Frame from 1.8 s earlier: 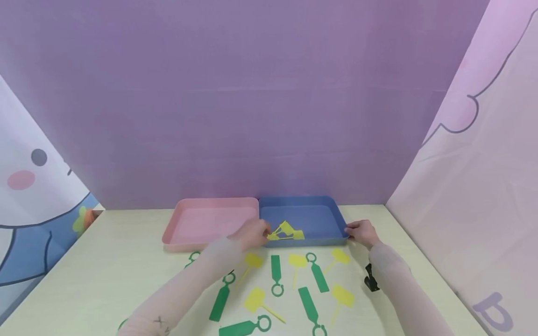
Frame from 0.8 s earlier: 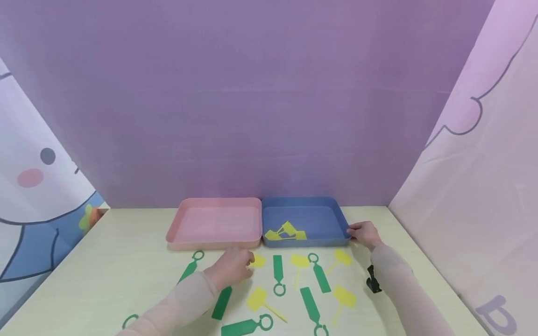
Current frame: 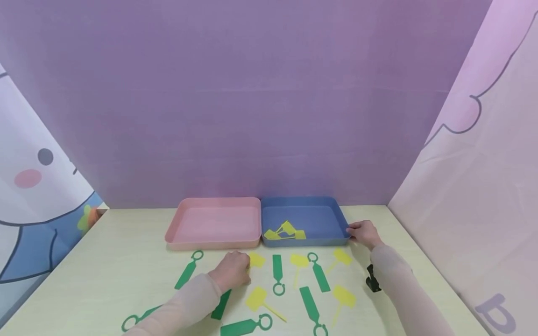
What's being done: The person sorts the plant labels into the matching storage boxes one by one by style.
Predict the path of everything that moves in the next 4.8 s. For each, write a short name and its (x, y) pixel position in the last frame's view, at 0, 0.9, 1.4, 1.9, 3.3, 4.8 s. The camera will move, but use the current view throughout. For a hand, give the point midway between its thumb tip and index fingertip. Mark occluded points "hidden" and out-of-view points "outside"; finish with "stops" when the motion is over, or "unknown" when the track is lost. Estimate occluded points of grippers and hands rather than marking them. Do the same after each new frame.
yellow T-shaped plant label: (256, 262) (257, 263) (258, 265) (259, 266) (284, 229) (280, 220)
left hand: (246, 278) (246, 275) (246, 274) (247, 273) (269, 238) (272, 221)

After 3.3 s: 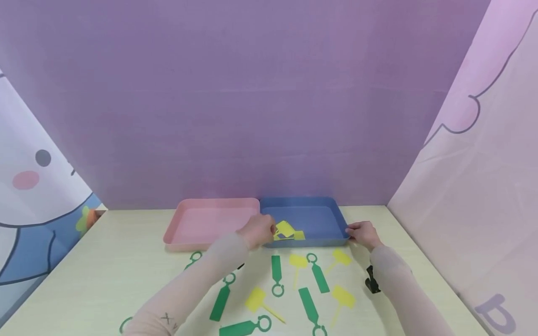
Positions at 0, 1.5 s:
left hand: (268, 238) (271, 222)

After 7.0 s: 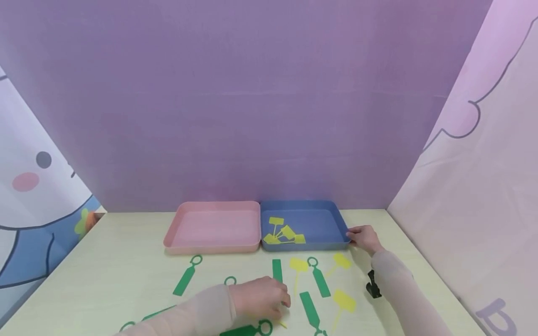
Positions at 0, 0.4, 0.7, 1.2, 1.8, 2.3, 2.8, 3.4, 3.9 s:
left hand: (284, 314) (284, 326) (284, 329) (285, 332) (287, 325) (289, 304) (297, 283) (301, 248) (305, 240)

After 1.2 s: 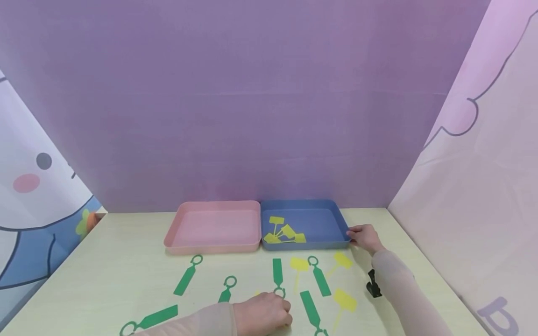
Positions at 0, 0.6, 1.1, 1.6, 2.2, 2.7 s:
left hand: (286, 331) (288, 324) (289, 303) (297, 283) (301, 247) (306, 239)

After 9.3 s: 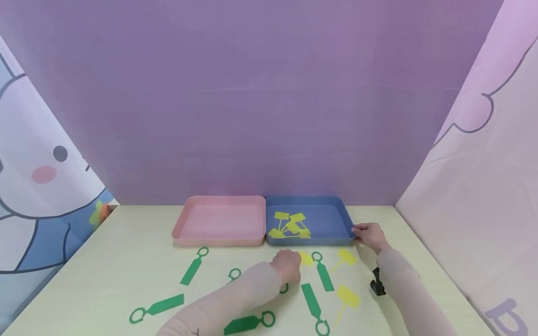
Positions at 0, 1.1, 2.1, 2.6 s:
yellow T-shaped plant label: (306, 260) (304, 268) (306, 227) (311, 225)
left hand: (294, 274) (285, 274) (289, 235) (294, 231)

